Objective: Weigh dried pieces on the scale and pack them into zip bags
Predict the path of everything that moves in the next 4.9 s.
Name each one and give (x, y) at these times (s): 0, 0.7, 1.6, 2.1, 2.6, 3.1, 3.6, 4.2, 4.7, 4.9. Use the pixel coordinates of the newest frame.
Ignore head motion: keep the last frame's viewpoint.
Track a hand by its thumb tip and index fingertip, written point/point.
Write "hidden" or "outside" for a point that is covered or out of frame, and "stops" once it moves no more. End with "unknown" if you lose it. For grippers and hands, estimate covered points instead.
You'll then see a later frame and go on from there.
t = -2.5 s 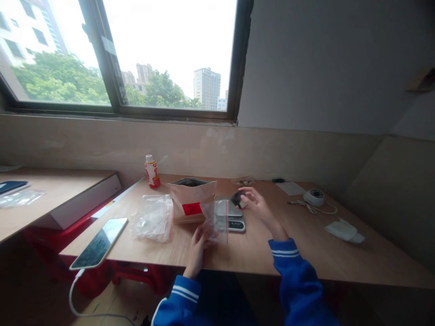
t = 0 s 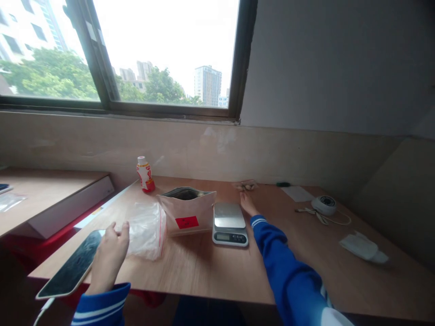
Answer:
clear zip bag: (247, 186) (261, 196) (244, 291) (222, 269) (234, 261) (229, 263) (200, 236) (198, 236) (204, 240) (203, 238)
bunch of tan dried pieces: hidden hidden hidden hidden hidden (224, 257) (215, 246) (206, 234) (210, 239) (213, 233)
left hand: (126, 222)/(118, 224) (152, 229)/(155, 224) (228, 274)/(225, 280) (223, 255)/(218, 264) (226, 263)/(222, 273) (215, 262)/(219, 246) (205, 244)/(206, 233) (203, 243)/(205, 231) (198, 244)/(202, 233) (196, 243)/(202, 232)
right hand: (241, 192)/(238, 192) (271, 202)/(267, 197) (253, 253)/(252, 243) (224, 263)/(221, 265) (250, 244)/(246, 243) (249, 240)/(241, 237) (213, 238)/(203, 230) (207, 235)/(197, 228) (216, 235)/(207, 229) (216, 230)/(212, 223)

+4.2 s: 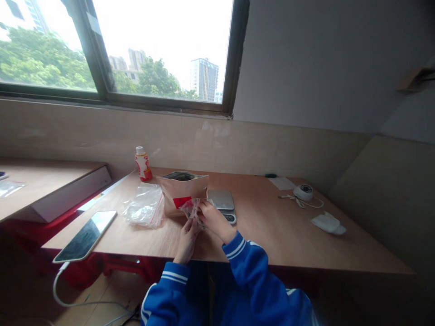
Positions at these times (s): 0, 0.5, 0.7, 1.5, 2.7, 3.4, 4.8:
clear zip bag: (192, 213) (198, 217) (196, 215) (195, 217) (196, 217) (197, 217) (201, 218)
bunch of tan dried pieces: (199, 213) (203, 214) (205, 208) (176, 177) (180, 177) hidden hidden
pale rounded dried piece: hidden hidden hidden (201, 225) (201, 225) (200, 223) (200, 183)
right hand: (200, 213)/(191, 208) (207, 211)/(200, 206) (208, 206)/(204, 200) (180, 177)/(177, 173) (196, 177)/(190, 169) (203, 211)/(195, 213) (205, 180)/(198, 173)

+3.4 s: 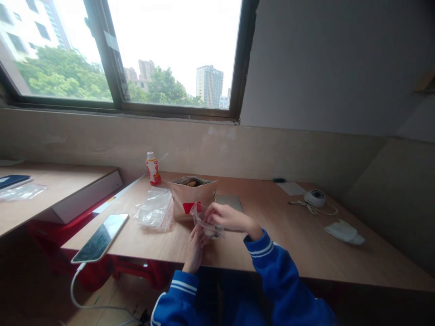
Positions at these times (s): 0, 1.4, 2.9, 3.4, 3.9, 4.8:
clear zip bag: (207, 222) (211, 223) (201, 243) (158, 206) (157, 208) (156, 211)
pale rounded dried piece: (210, 228) (211, 189) hidden hidden hidden hidden
left hand: (201, 225)/(207, 219) (202, 224)/(208, 220) (189, 229)/(193, 228) (149, 194)/(145, 198) unknown
right hand: (213, 216)/(205, 218) (216, 185)/(208, 178) (195, 195)/(195, 174) (194, 197)/(195, 179) (194, 204)/(194, 184) (194, 203)/(195, 193)

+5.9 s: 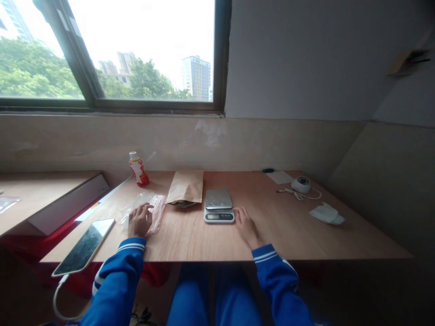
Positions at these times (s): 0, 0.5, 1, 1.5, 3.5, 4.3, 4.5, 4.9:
pale rounded dried piece: hidden hidden hidden hidden hidden (179, 200) (178, 201) (211, 186)
left hand: (148, 212)/(153, 208) (179, 217)/(181, 220) (182, 220)/(185, 223) (182, 219)/(185, 222) unknown

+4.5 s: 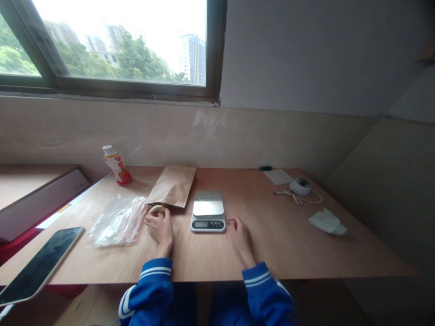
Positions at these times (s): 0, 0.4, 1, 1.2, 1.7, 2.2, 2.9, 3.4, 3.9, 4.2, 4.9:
pale rounded dried piece: (156, 210) (195, 194) (200, 202) stops
angular brown dried piece: hidden hidden hidden hidden hidden (166, 211) (214, 210) (216, 205) stops
left hand: (166, 210)/(153, 214) (196, 201)/(196, 198) (189, 202)/(195, 194) (169, 210)/(162, 205) (171, 206)/(162, 206) (174, 208)/(162, 210) (216, 215)/(211, 204) (212, 209)/(211, 204) (174, 210)/(169, 209) (176, 208)/(172, 208) (174, 206)/(170, 206)

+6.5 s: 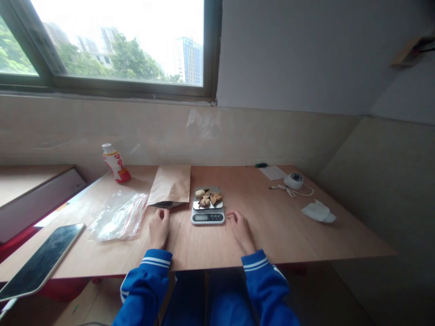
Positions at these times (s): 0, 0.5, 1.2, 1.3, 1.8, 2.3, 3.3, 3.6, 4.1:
clear zip bag: (120, 216) (120, 216) (117, 210) (122, 206) (189, 205) (194, 210) (183, 211) stops
angular brown dried piece: (215, 198) (215, 198) (215, 198) (215, 198) (215, 198) (215, 198) (213, 196) (211, 189) (185, 211)
left hand: (166, 210)/(168, 213) (158, 209)/(158, 205) (129, 211)/(127, 209) (136, 211)/(134, 208) (190, 228)/(193, 217) (181, 221)/(181, 217) (173, 216)/(175, 217) stops
right hand: (233, 216)/(227, 217) (233, 216)/(227, 217) (236, 214)/(230, 213) (237, 215)/(231, 213) (198, 219)/(191, 220) (208, 208)/(202, 206) (216, 200)/(216, 198) (219, 187)/(213, 189) (186, 200)/(183, 203)

